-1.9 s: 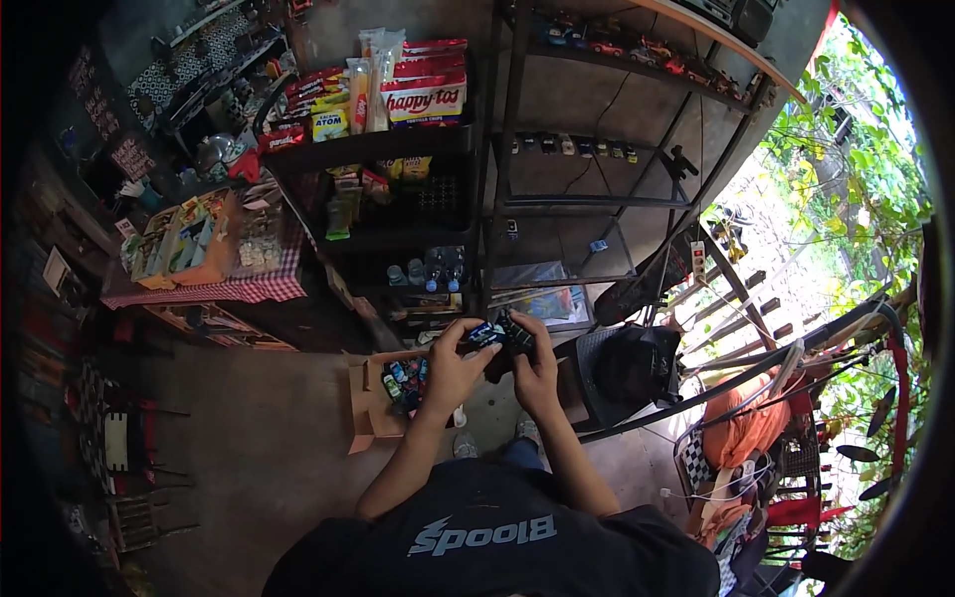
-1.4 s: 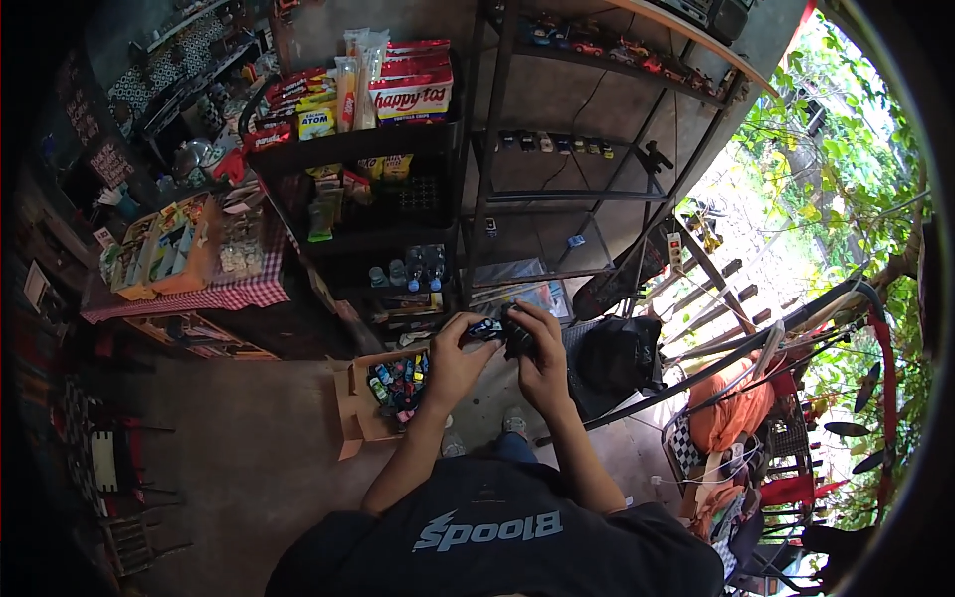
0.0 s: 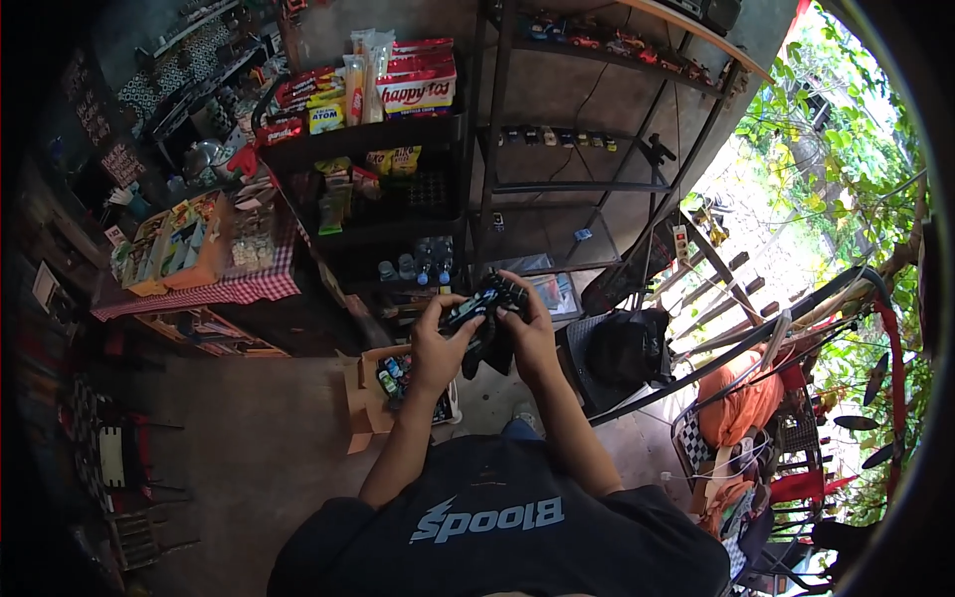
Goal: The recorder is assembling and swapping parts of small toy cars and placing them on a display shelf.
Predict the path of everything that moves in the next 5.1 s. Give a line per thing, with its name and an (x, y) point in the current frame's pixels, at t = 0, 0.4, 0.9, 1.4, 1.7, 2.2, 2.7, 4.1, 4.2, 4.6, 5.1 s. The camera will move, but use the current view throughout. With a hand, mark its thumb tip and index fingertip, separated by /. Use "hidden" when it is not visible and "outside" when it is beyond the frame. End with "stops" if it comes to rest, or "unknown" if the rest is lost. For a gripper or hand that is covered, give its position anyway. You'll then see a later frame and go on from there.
blue toy car with pale markings: (466, 310) (458, 310) (487, 301) (513, 303) (542, 295) (583, 284) (551, 279) (426, 276) (427, 278) (426, 282) (427, 274)
dark checkered cloth: (500, 313) (486, 321) (514, 325) (546, 313) (574, 291) (607, 276) (581, 280) (454, 308) (457, 309) (457, 301) (458, 290)
left hand: (476, 318)/(462, 301) (466, 317)/(461, 295) (494, 316)/(485, 290) (525, 320)/(521, 297) (560, 309)/(554, 283) (593, 295)/(580, 277) (560, 279)/(547, 273) (432, 285)/(429, 278) (433, 288)/(430, 281) (435, 292)/(430, 281) (444, 289)/(431, 276)
right hand: (496, 316)/(497, 275) (497, 333)/(485, 293) (520, 343)/(515, 296) (557, 332)/(551, 284) (583, 318)/(578, 269) (600, 295)/(606, 255) (588, 290)/(579, 260) (465, 324)/(456, 285) (467, 326)/(458, 287) (471, 325)/(456, 280) (459, 312)/(455, 269)

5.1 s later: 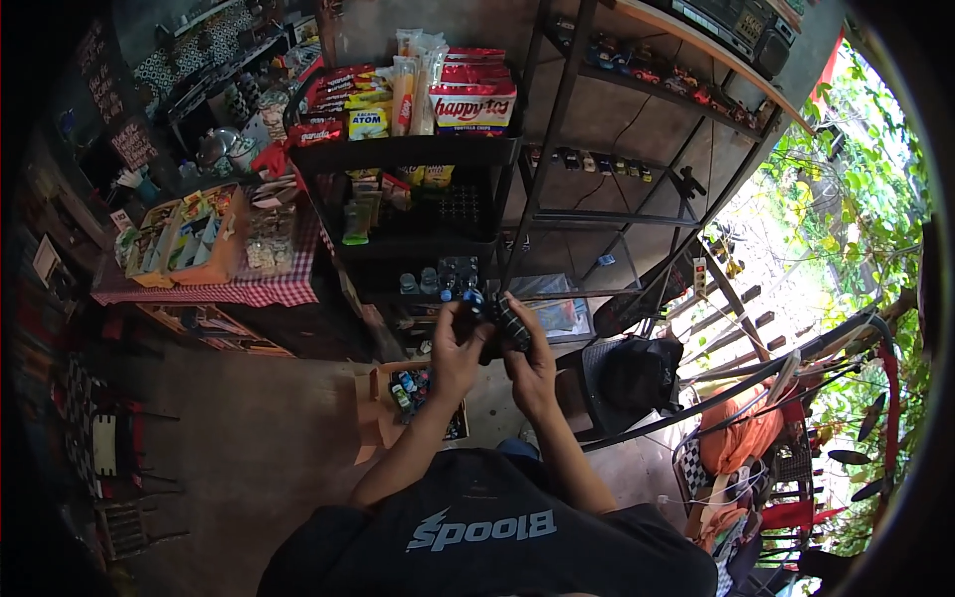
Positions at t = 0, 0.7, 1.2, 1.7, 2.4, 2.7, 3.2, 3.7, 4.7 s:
blue toy car with pale markings: (472, 303) (511, 328) (549, 304) (565, 297) (566, 290) (518, 295) (488, 298) (495, 297) (507, 311)
dark checkered cloth: (506, 324) (544, 318) (574, 303) (598, 303) (596, 299) (562, 311) (532, 321) (536, 317) (532, 328)
left hand: (489, 321)/(475, 305) (530, 337)/(514, 314) (560, 324)/(540, 294) (587, 313)/(562, 291) (575, 297)/(565, 287) (524, 301)/(519, 288) (500, 301)/(497, 289) (498, 307)/(484, 297) (509, 325)/(499, 311)
right hand: (504, 346)/(505, 303) (541, 339)/(546, 300) (569, 322)/(569, 284) (598, 324)/(601, 282) (585, 308)/(597, 275) (563, 320)/(563, 287) (534, 338)/(532, 295) (532, 329)/(540, 295) (525, 337)/(534, 297)

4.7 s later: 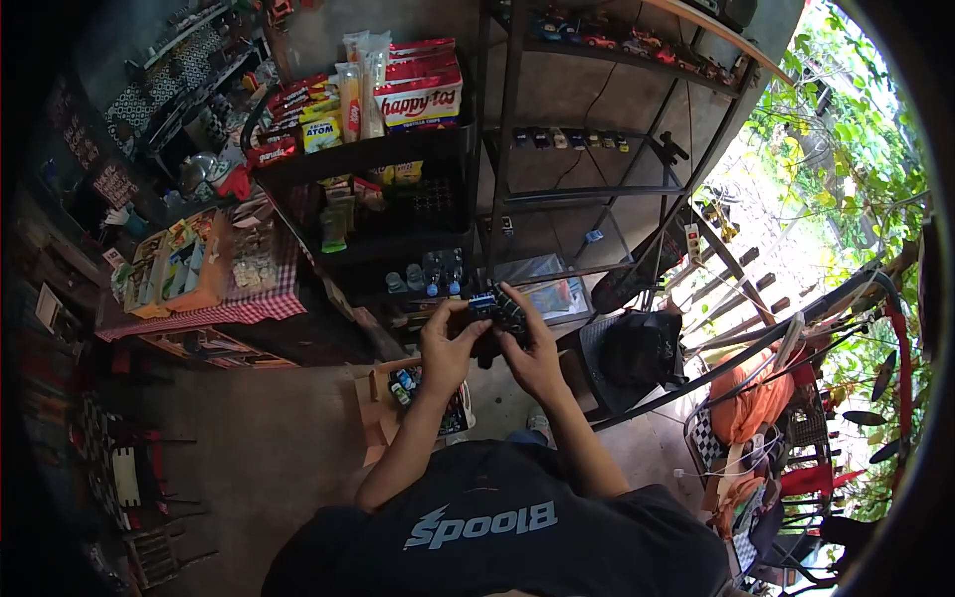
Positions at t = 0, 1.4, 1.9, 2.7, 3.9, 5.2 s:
blue toy car with pale markings: (480, 304) (526, 295) (559, 281) (611, 267) (566, 293) (531, 296)
dark checkered cloth: (506, 321) (552, 318) (588, 286) (628, 277) (600, 285) (559, 296)
left hand: (484, 319)/(473, 306) (526, 313)/(515, 298) (562, 297)/(549, 284) (610, 282)/(600, 271) (569, 301)/(562, 285) (534, 301)/(512, 267)
right hand: (501, 331)/(505, 289) (544, 334)/(554, 287) (581, 304)/(590, 257) (626, 289)/(630, 252) (611, 303)/(600, 262) (561, 310)/(556, 268)

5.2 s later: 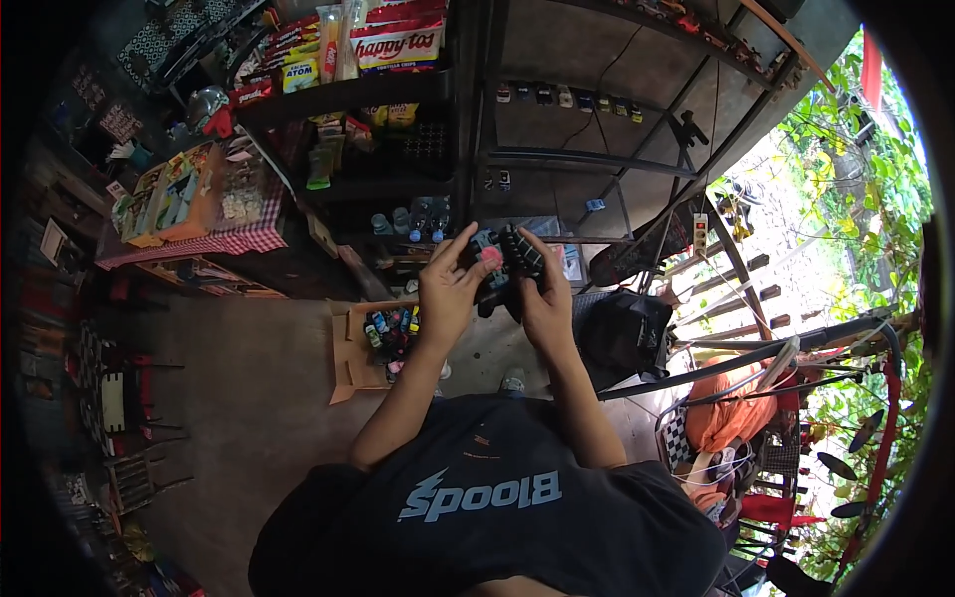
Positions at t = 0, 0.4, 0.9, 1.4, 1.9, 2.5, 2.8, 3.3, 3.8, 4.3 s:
blue toy car with pale markings: (488, 257) (510, 256) (517, 250) (491, 258) (434, 228) (434, 245) (441, 255) (501, 269) (563, 250) (586, 246)
dark checkered cloth: (518, 261) (538, 265) (540, 248) (516, 250) (472, 274) (465, 270) (472, 256) (515, 259) (592, 258) (639, 246)
left hand: (490, 263)/(473, 223) (504, 260)/(500, 229) (518, 264)/(507, 230) (499, 277)/(489, 247) (450, 239)/(440, 223) (453, 258)/(418, 242) (460, 261)/(434, 247) (487, 287)/(490, 250) (568, 265)/(559, 225) (595, 257)/(586, 230)
right hand: (519, 277)/(518, 231) (542, 278)/(546, 235) (535, 269)/(546, 221) (521, 274)/(517, 226) (487, 301)/(479, 253) (461, 286)/(465, 239) (475, 278)/(481, 231) (506, 284)/(511, 241) (585, 280)/(600, 237) (641, 264)/(646, 229)

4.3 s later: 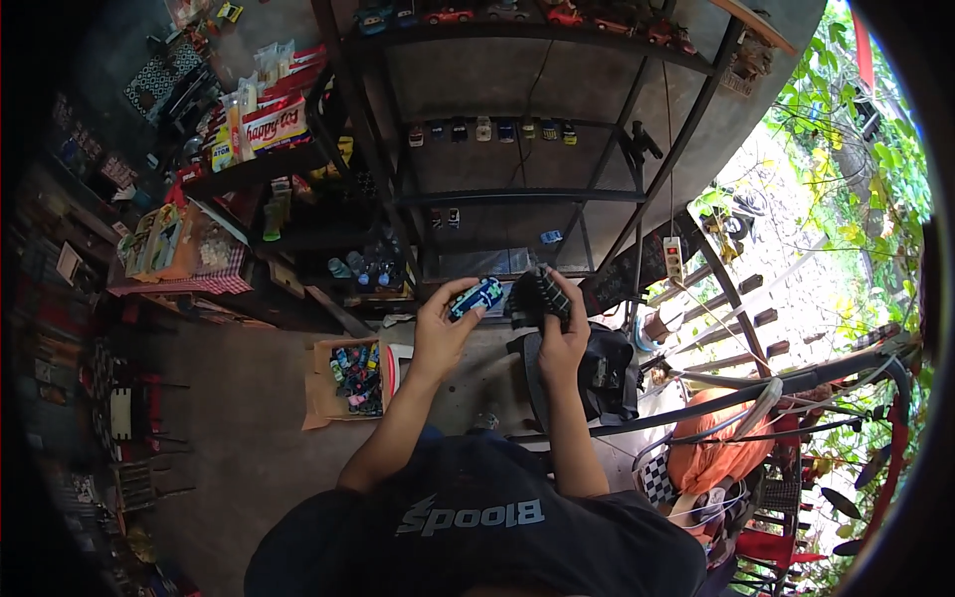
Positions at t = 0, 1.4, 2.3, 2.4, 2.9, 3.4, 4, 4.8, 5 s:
blue toy car with pale markings: (475, 298) (429, 226) (453, 210) (463, 208) (530, 187) (543, 176) (547, 202) (437, 286) (406, 318)
dark checkered cloth: (540, 296) (448, 236) (467, 212) (478, 210) (558, 224) (628, 159) (619, 174) stops
left hand: (484, 310)/(477, 281) (430, 235)/(431, 214) (458, 214)/(454, 197) (472, 212)/(468, 198) (524, 185)/(521, 176) (533, 165)/(535, 162) (534, 193)/(538, 187) (419, 273)/(431, 276) (388, 298)/(402, 299)
right hand: (545, 316)/(547, 276) (451, 260)/(442, 217) (476, 237)/(463, 192) (489, 234)/(477, 189) (570, 232)/(564, 198) (619, 182)/(610, 156) (600, 202)/(609, 162) (432, 325)/(440, 251) (403, 350)/(400, 284)

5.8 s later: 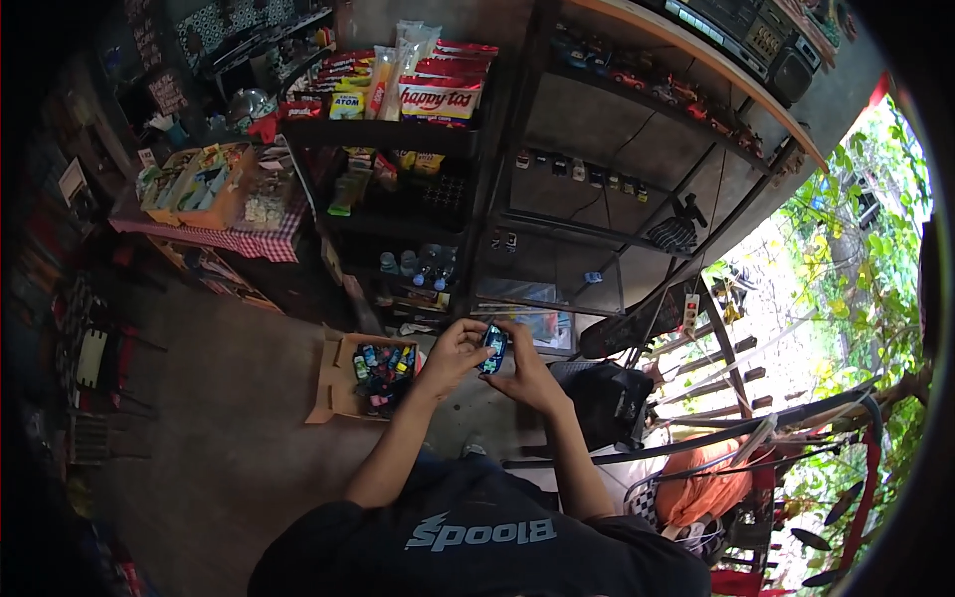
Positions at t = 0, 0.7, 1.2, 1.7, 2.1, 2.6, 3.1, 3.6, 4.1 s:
blue toy car with pale markings: (492, 349) (451, 345) (496, 323) (516, 316) (508, 304) (511, 310) (520, 295) (518, 276) (523, 259)
left hand: (489, 349)/(485, 328) (443, 341)/(445, 325) (483, 344)/(484, 303) (510, 342)/(509, 287) (499, 329)/(510, 279) (502, 332)/(515, 286) (514, 314)/(519, 280) (512, 287)/(518, 260) (517, 271)/(519, 249)
right hand: (485, 374)/(497, 322) (446, 375)/(463, 317) (486, 355)/(507, 304) (513, 349)/(519, 296) (502, 335)/(514, 283) (512, 334)/(520, 287) (525, 315)/(531, 280) (532, 295)/(539, 266) (517, 281)/(525, 257)

